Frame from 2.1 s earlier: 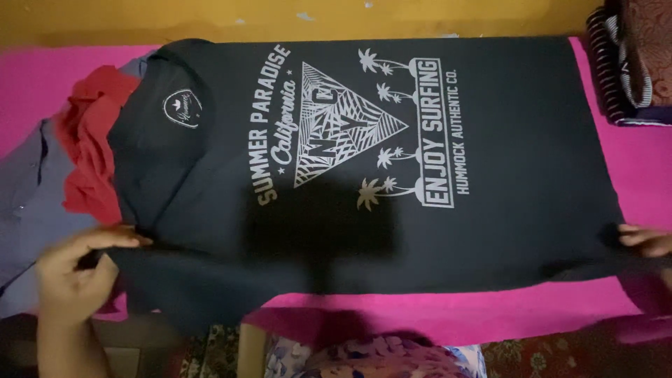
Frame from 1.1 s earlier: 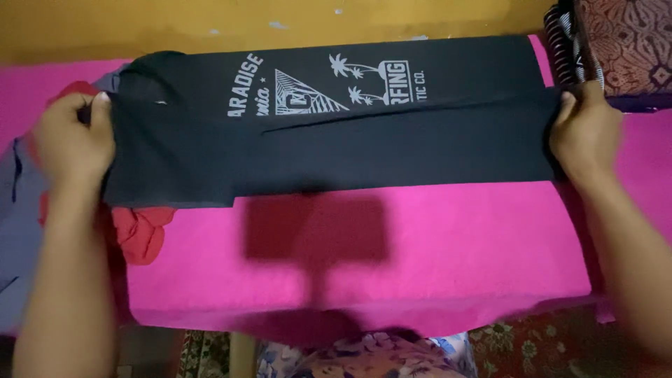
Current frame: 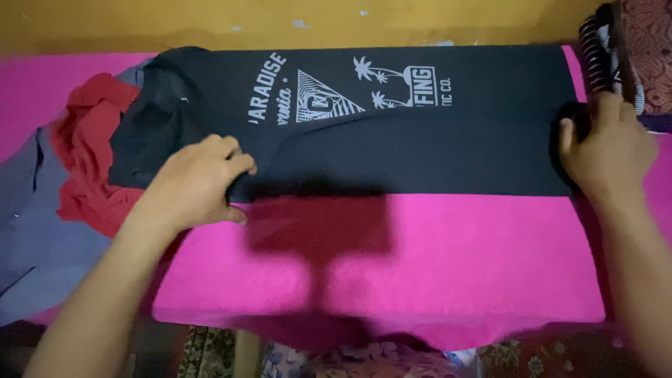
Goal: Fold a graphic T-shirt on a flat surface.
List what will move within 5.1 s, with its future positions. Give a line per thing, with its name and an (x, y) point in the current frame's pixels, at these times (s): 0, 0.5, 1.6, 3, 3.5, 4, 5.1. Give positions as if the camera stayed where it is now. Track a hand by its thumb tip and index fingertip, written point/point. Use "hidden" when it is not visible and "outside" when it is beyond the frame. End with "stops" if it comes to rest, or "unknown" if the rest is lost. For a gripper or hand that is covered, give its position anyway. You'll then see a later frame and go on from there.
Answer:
left hand: (236, 219)/(249, 168) (232, 179)/(238, 168) (368, 160)/(359, 113) (352, 163)/(326, 108) stops
right hand: (572, 124)/(601, 114) (562, 132)/(584, 124) (380, 159)/(389, 116) (374, 143)/(408, 94) (457, 148)/(498, 101) (509, 135)/(556, 97) (416, 144)/(443, 97)

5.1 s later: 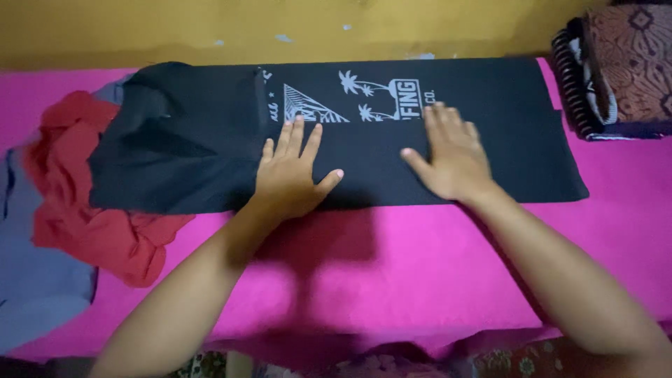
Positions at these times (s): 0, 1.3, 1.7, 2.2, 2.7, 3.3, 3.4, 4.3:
black graphic T-shirt: (336, 134) (352, 139) (352, 137) (351, 136) (350, 137) (347, 135) (345, 135) (340, 132)
left hand: (338, 174)/(316, 124) (194, 62)/(175, 27) (321, 192)/(304, 140) (223, 168)/(217, 130) (183, 154)/(177, 121) (346, 169)/(331, 119) (339, 173)/(324, 121) (255, 156)/(219, 113)
right hand: (404, 154)/(429, 108) (469, 143)/(501, 104) (468, 141)/(500, 102) (471, 142)/(502, 103) (474, 144)/(506, 105) (374, 183)/(383, 133) (385, 182)/(399, 128) (491, 149)/(527, 108)

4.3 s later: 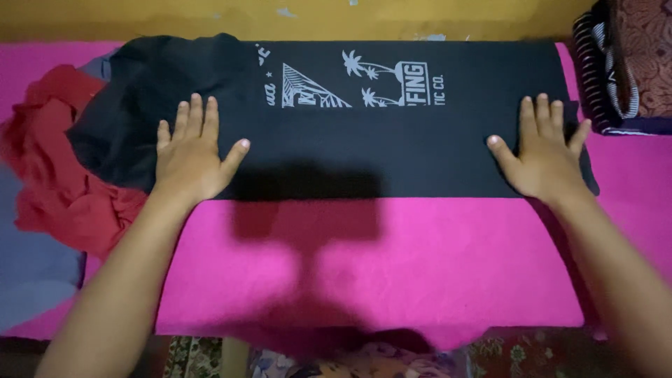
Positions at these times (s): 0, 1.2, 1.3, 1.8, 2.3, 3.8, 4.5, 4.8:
left hand: (244, 144)/(207, 97) (243, 142)/(208, 97) (242, 143)/(207, 97) (237, 143)/(201, 97) (262, 141)/(229, 87) (245, 161)/(209, 111) stops
right hand: (493, 141)/(533, 98) (327, 151)/(350, 95) (354, 147)/(379, 94) (489, 135)/(528, 86) (498, 136)/(541, 92) (407, 136)/(441, 87) (343, 169)/(362, 109) (427, 158)/(458, 104)

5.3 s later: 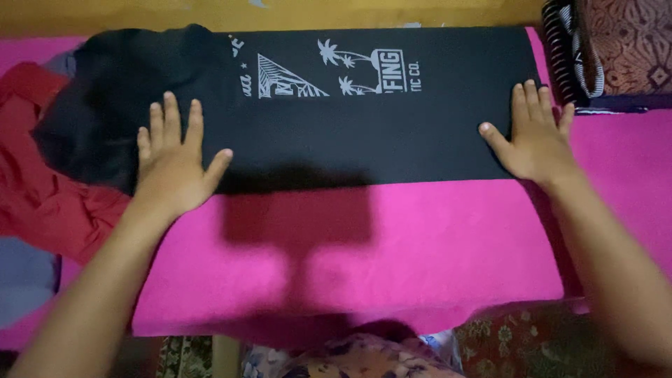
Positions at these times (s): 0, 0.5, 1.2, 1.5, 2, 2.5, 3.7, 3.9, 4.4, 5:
black graphic T-shirt: (309, 110) (305, 110) (310, 110) (308, 112) (312, 113) (309, 114) (310, 112) (310, 111) (322, 114) (327, 111)
left hand: (227, 152)/(190, 100) (325, 118)/(306, 79) (323, 121)/(309, 78) (322, 121)/(307, 80) (318, 121)/(308, 81) (320, 122)/(308, 82) (319, 123)/(308, 81) (319, 123)/(306, 81) (322, 163)/(303, 109) (212, 166)/(182, 110)
right hand: (483, 126)/(521, 83) (333, 130)/(345, 87) (474, 121)/(514, 78) (461, 108)/(501, 74) (326, 119)/(328, 79) (419, 85)/(444, 43) (341, 154)/(355, 101) (398, 148)/(420, 95) (467, 133)/(502, 90) (472, 130)/(505, 89)

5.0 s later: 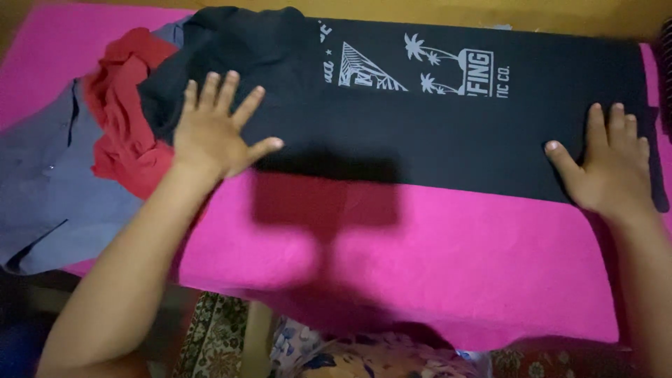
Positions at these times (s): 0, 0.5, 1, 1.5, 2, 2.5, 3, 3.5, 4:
black graphic T-shirt: (397, 105) (396, 105) (392, 111) (402, 108) (388, 97) (387, 104) (391, 103) (384, 102) (381, 104)
left hand: (277, 143)/(259, 85) (256, 92)/(221, 49) outside/(251, 29) outside/(255, 52) outside/(244, 72) (303, 84)/(273, 61) (214, 9)/(210, 19) (172, 62)/(172, 38) (218, 56)/(206, 38)
right hand: (553, 147)/(603, 107) (523, 131)/(563, 90) (324, 46)/(337, 30) (319, 34)/(327, 21) (280, 100)/(260, 84) (282, 158)/(264, 141) (313, 77)/(301, 62) (302, 128)/(293, 117) (284, 167)/(265, 136)

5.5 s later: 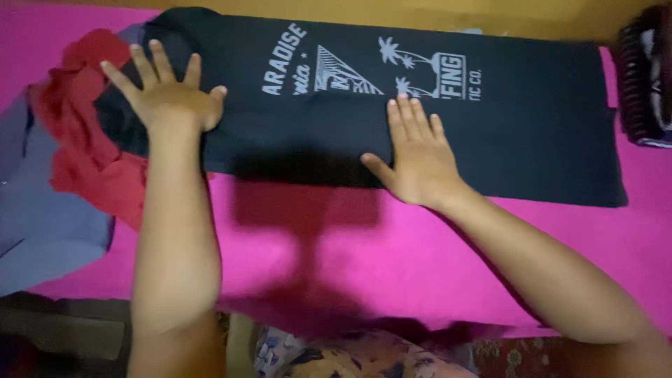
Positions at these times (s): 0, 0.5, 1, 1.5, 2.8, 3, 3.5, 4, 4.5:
black graphic T-shirt: (362, 107) (359, 107) (366, 106) (368, 105) (371, 115) (364, 116) (364, 122) (355, 146) (348, 149)
left hand: (218, 90)/(191, 53) (210, 92)/(183, 52) (367, 111)/(347, 63) (364, 121)/(349, 75) (333, 49)/(324, 20) (293, 39)/(275, 14) (229, 18)/outside (219, 29)/(193, 1) (213, 30)/(201, 16)
right hand: (366, 159)/(396, 101) (523, 151)/(570, 110) (440, 125)/(482, 83) (414, 138)/(440, 89) (408, 65)/(429, 31) (455, 53)/(486, 23) (570, 40)/(592, 44) (575, 18)/(585, 25) (579, 19)/(588, 20)

